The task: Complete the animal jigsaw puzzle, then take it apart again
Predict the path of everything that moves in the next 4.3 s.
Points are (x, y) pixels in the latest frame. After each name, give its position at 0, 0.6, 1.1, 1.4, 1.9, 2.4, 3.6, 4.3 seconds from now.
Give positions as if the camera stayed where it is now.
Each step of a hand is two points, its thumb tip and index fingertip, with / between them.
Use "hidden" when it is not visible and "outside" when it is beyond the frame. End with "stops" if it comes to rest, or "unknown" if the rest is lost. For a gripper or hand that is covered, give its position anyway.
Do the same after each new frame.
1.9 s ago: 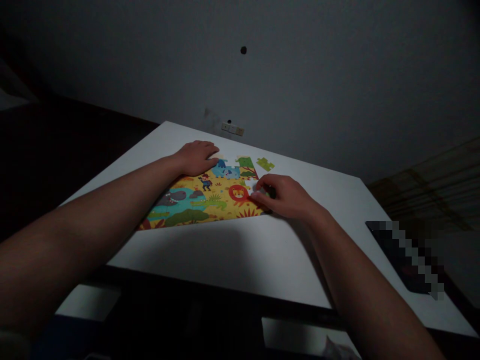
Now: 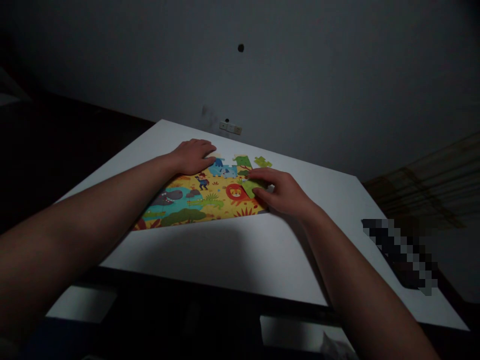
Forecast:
right hand: (256, 190)/(244, 179) (255, 184)/(247, 178) (254, 187)/(246, 180) (253, 187)/(245, 180) (252, 189)/(243, 183) (250, 191)/(242, 186) (249, 192)/(242, 188) (258, 178)/(254, 174)

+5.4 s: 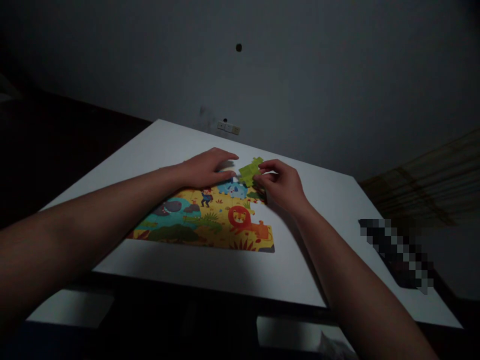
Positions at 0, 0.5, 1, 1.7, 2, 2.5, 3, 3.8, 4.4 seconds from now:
green corner puzzle piece: (248, 175) (231, 164) (230, 164) (228, 164) (226, 162) (227, 162) stops
green-backed lion puzzle piece: (258, 162) (259, 163) (268, 169) (267, 175) (270, 177) (271, 176) (265, 182) (256, 187) (258, 197)
right hand: (253, 177)/(255, 169) (266, 173)/(258, 164) (271, 175)/(267, 166) (270, 180)/(266, 169) (270, 184)/(268, 167) (270, 183)/(286, 184) (253, 195)/(261, 181) (258, 184)/(265, 178) (259, 199)/(262, 193)

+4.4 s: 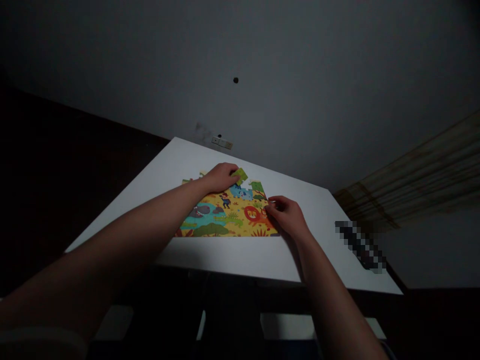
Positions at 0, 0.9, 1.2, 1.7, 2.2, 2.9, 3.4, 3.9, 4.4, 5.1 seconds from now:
animal jigsaw puzzle: (227, 209) (227, 209) (227, 209) (227, 209) (227, 209) (227, 209) (227, 209) (232, 216) (246, 211) (246, 211)
green-backed lion puzzle piece: (264, 205) (265, 200) (267, 198) (271, 196) (269, 200) (269, 203) (268, 206) (283, 217) stops
light blue puzzle piece: (285, 204) (285, 204) (285, 204) (285, 204) (285, 204) hidden hidden (281, 203) (272, 200) (258, 195)
right hand: (265, 206)/(266, 202) (263, 209)/(254, 206) (260, 210)/(254, 203) (257, 212)/(247, 201) (259, 212)/(252, 197) (261, 211)/(258, 205) (273, 207)/(265, 204) (285, 207)/(291, 206) unknown

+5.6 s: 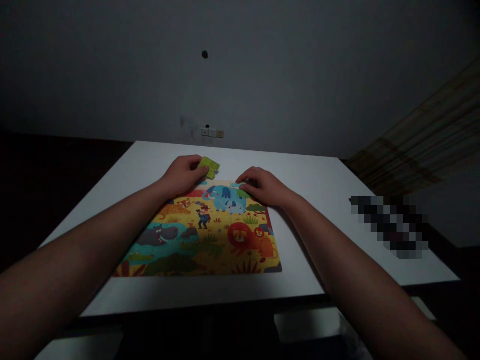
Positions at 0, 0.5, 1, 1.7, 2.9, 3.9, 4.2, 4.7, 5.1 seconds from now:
green corner puzzle piece: (209, 168) (200, 157) (178, 164) (184, 176) (188, 174) (201, 175) stops
light blue puzzle piece: (240, 190) (241, 190) (250, 179) (250, 179) (250, 179) (250, 179) (250, 179) hidden hidden
left hand: (211, 170)/(209, 172) (203, 158)/(200, 160) (177, 160)/(178, 153) (183, 175)/(181, 170) (185, 172)/(185, 168) (198, 174)/(201, 175) (208, 176)/(210, 168) (220, 187)/(219, 171) (212, 179)/(206, 163)
right hand: (242, 186)/(236, 185) (239, 194)/(234, 185) (246, 185)/(246, 178) (247, 181)/(252, 177) (249, 180)/(253, 176) (256, 177)/(259, 173) (251, 175)/(251, 168) (238, 184)/(238, 170) (246, 177)/(250, 167)

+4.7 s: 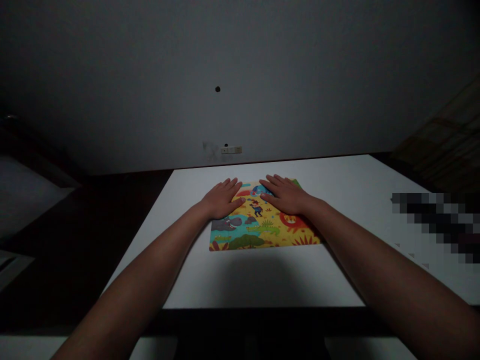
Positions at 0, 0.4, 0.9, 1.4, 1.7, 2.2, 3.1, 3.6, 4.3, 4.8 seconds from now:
left hand: (245, 199)/(241, 184) (236, 193)/(230, 179) (218, 184)/(214, 176) (215, 183)/(218, 179) (225, 188)/(227, 186) (227, 191)/(232, 186) (226, 191)/(234, 181) (229, 191)/(231, 183) (230, 192)/(234, 178) (230, 194)/(234, 185)
right hand: (261, 194)/(260, 181) (268, 188)/(271, 177) (273, 185)/(272, 177) stops

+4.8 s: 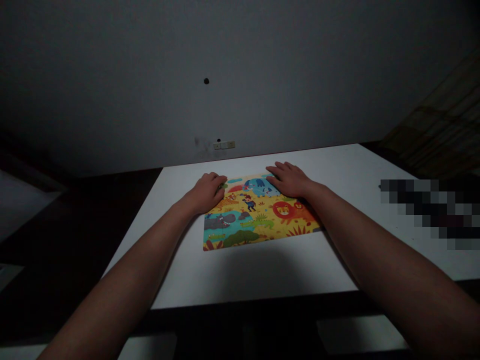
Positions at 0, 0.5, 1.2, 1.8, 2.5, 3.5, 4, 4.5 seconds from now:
animal jigsaw puzzle: (256, 206) (260, 204) (262, 200) (258, 199) (259, 198) (261, 193) stops
left hand: (222, 189)/(226, 180) (225, 190)/(224, 187) (228, 192)/(231, 182) (225, 185)/(226, 181) (226, 186)/(228, 178) (228, 191)/(232, 188) (231, 191)/(229, 195) (231, 190)/(231, 184)

